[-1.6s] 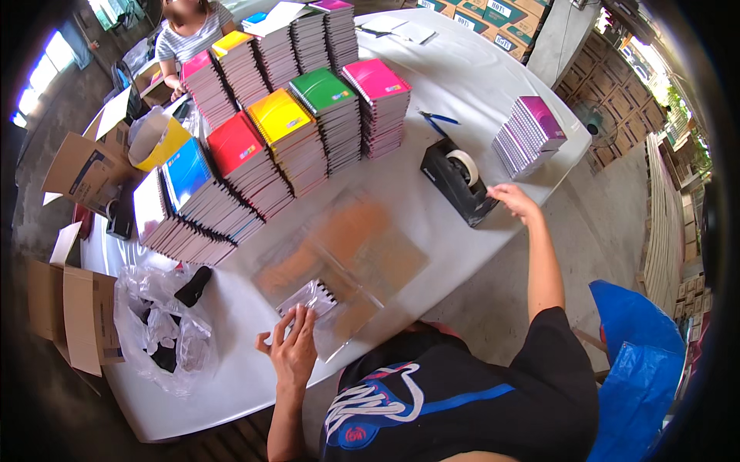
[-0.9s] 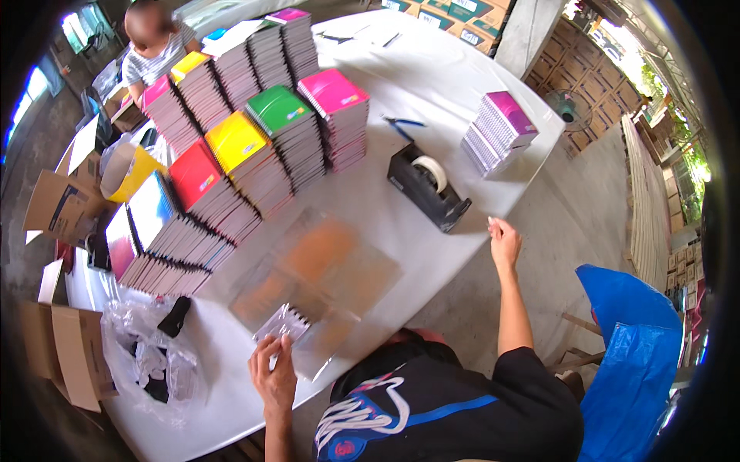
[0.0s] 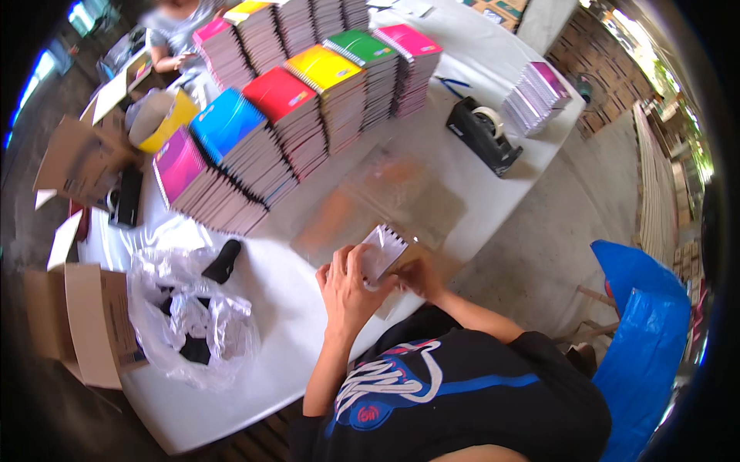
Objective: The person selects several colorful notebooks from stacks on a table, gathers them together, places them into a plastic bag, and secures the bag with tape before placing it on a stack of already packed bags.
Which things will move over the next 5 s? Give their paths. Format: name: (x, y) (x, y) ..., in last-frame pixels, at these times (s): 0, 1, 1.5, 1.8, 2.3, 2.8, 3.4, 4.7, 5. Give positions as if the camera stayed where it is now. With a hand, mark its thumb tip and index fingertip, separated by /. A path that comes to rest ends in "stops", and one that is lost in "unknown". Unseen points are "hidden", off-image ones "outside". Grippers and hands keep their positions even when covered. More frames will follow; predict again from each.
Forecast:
wrapped notebook pack with purple cover: (380, 254) (572, 79) (540, 75) (539, 77) (528, 74) (539, 76) (554, 66) stops
left hand: (387, 279)/(367, 244) (413, 260)/(399, 216) (476, 206)/(461, 157) (525, 78)/(494, 58) (508, 60)/(507, 62) (522, 63)/(510, 55) (296, 274)/(270, 277) (294, 252)/(301, 196) (304, 239)/(310, 189)
right hand: (383, 269)/(396, 284) (590, 78)/(575, 65) (558, 70)/(552, 67) (576, 102)/(562, 93) (555, 98)/(536, 91) (562, 109)/(551, 106) (300, 138)/(271, 83) (302, 109)/(275, 98) (295, 95)/(273, 94)

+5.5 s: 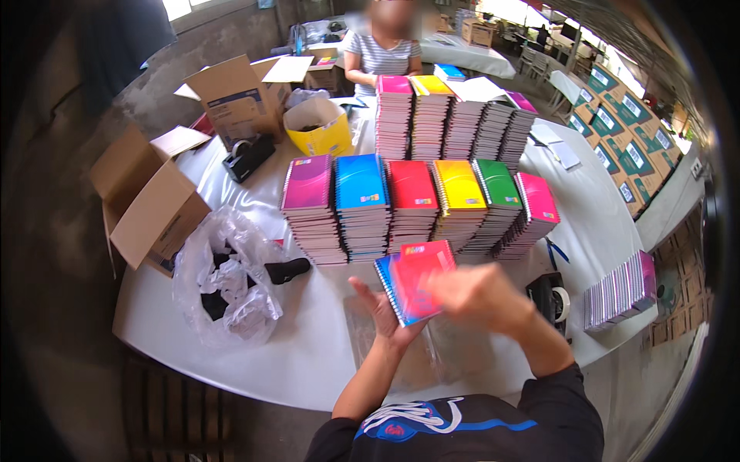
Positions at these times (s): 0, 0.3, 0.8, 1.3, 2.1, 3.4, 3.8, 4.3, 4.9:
bundle of assorted colorful spiral notebooks: (414, 284) (417, 309) (425, 301) (423, 288) (450, 288) (457, 303) (452, 309) (365, 342) (308, 338)
left hand: (351, 279)/(416, 253) (390, 308)/(422, 278) (400, 289)/(420, 275) (386, 286)/(427, 265) (429, 294)/(451, 268) (434, 310)/(454, 288) (432, 314)/(454, 290) (338, 347)/(372, 314) (288, 349)/(318, 323)
right hand: (437, 313)/(428, 281) (460, 224)/(452, 171) (470, 198)/(465, 185) (437, 344)/(429, 291) (516, 182)/(512, 172) (553, 203)/(548, 186) (551, 230)/(548, 209) (406, 374)/(371, 354) (340, 349)/(314, 325)

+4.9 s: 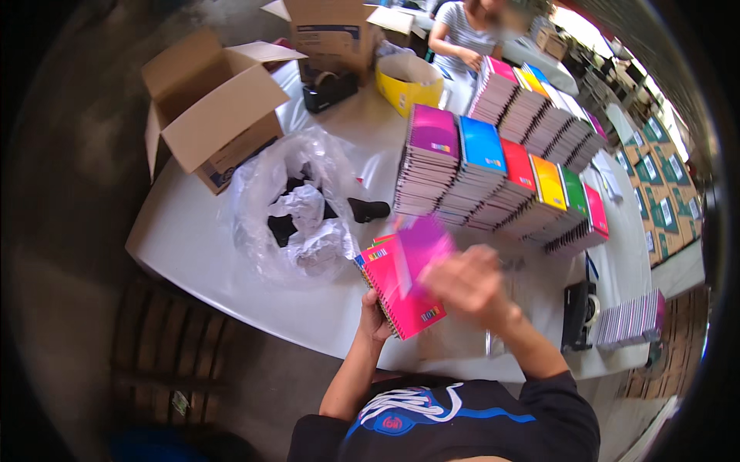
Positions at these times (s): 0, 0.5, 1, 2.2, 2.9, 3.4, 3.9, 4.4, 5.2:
bundle of assorted colorful spiral notebooks: (402, 283) (489, 320) (486, 307) (484, 318) (495, 301) (491, 300) (491, 299) (478, 296) (469, 296)
left hand: (372, 292)/(403, 270) (464, 296)/(472, 291) (465, 309)/(467, 276) (490, 341)/(468, 293) (454, 319)/(429, 295) (455, 318)/(432, 292) (441, 313)/(438, 278) (471, 320)/(460, 270) (463, 271)/(453, 242)
right hand: (439, 299)/(429, 268) (502, 347)/(514, 330) (476, 332)/(493, 282) (476, 333)/(489, 297) (492, 315)/(488, 301) (490, 316)/(484, 302) (489, 315)/(484, 302) (474, 314)/(472, 300) (469, 297)/(492, 271)

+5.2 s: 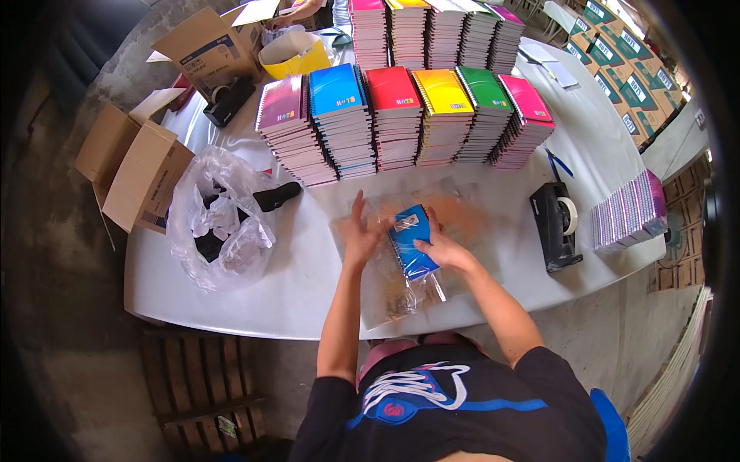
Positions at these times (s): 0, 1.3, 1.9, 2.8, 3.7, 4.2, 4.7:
clear plastic wrapping bag: (410, 256) (446, 250) (442, 245) (422, 256) (430, 259) stops
left hand: (389, 220)/(368, 196) (424, 271)/(416, 238) (423, 271)/(417, 230) (421, 268)/(425, 231) (429, 272)/(429, 243) (446, 273)/(423, 229) (424, 249)/(418, 229)
right hand: (413, 243)/(432, 208) (474, 238)/(477, 228) (484, 235)/(486, 232) (444, 276)/(441, 255) (440, 241)/(413, 235) (433, 251)/(428, 245) (428, 250)/(409, 224)

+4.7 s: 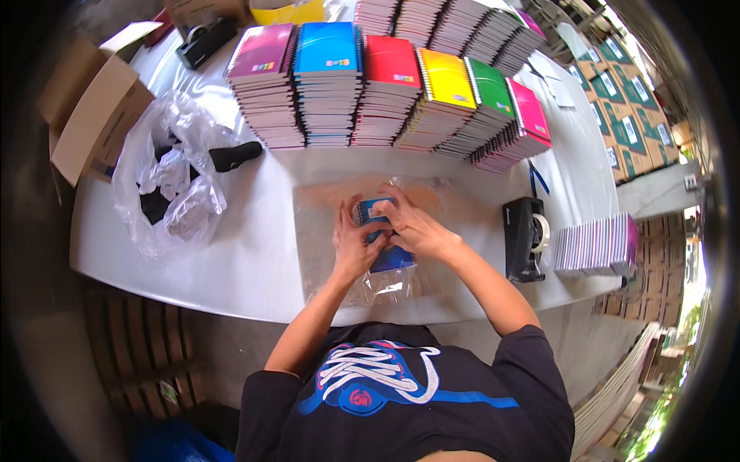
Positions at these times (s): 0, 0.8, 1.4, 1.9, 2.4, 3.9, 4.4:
bundle of assorted colorful spiral notebooks: (385, 234) (378, 234) (384, 234) (385, 234) (383, 258) (372, 258) (365, 260)
clear plastic wrapping bag: (387, 252) (379, 250) (386, 252) (389, 253) (385, 266) (371, 272) (362, 273)
left hand: (385, 238)/(382, 215) (375, 247)/(372, 208) (380, 248)/(376, 209) (382, 247)/(376, 206) (394, 293)/(328, 224) (346, 286)/(366, 267) (342, 302)/(372, 266)
right hand: (390, 241)/(375, 210) (531, 266)/(526, 271) (509, 268)/(510, 249) (384, 231)/(402, 171) (386, 272)/(415, 213) (375, 305)/(400, 263) (384, 291)/(376, 262)

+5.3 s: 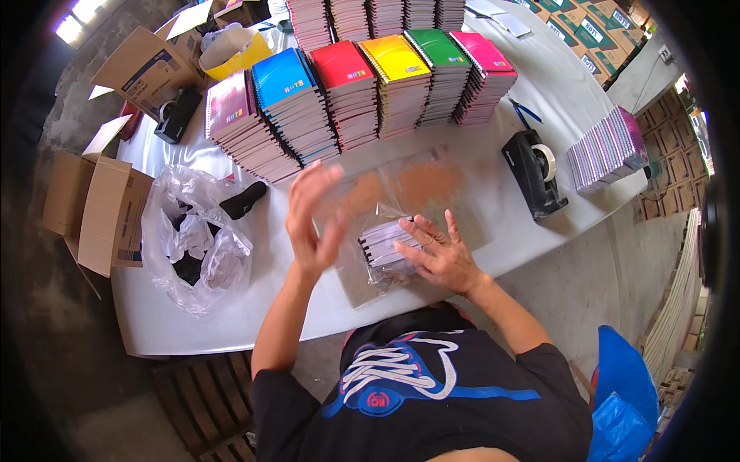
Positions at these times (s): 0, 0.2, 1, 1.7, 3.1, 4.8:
left hand: (353, 217)/(355, 181) (386, 284)/(395, 244) (366, 300)/(388, 256) (361, 303)/(398, 256) (381, 224)/(368, 208) (376, 262)/(384, 250)
right hand: (414, 262)/(399, 247) (414, 266)/(397, 247) (554, 194)/(551, 201) (439, 217)/(421, 172) (387, 245)/(387, 186) (550, 183)/(545, 192)

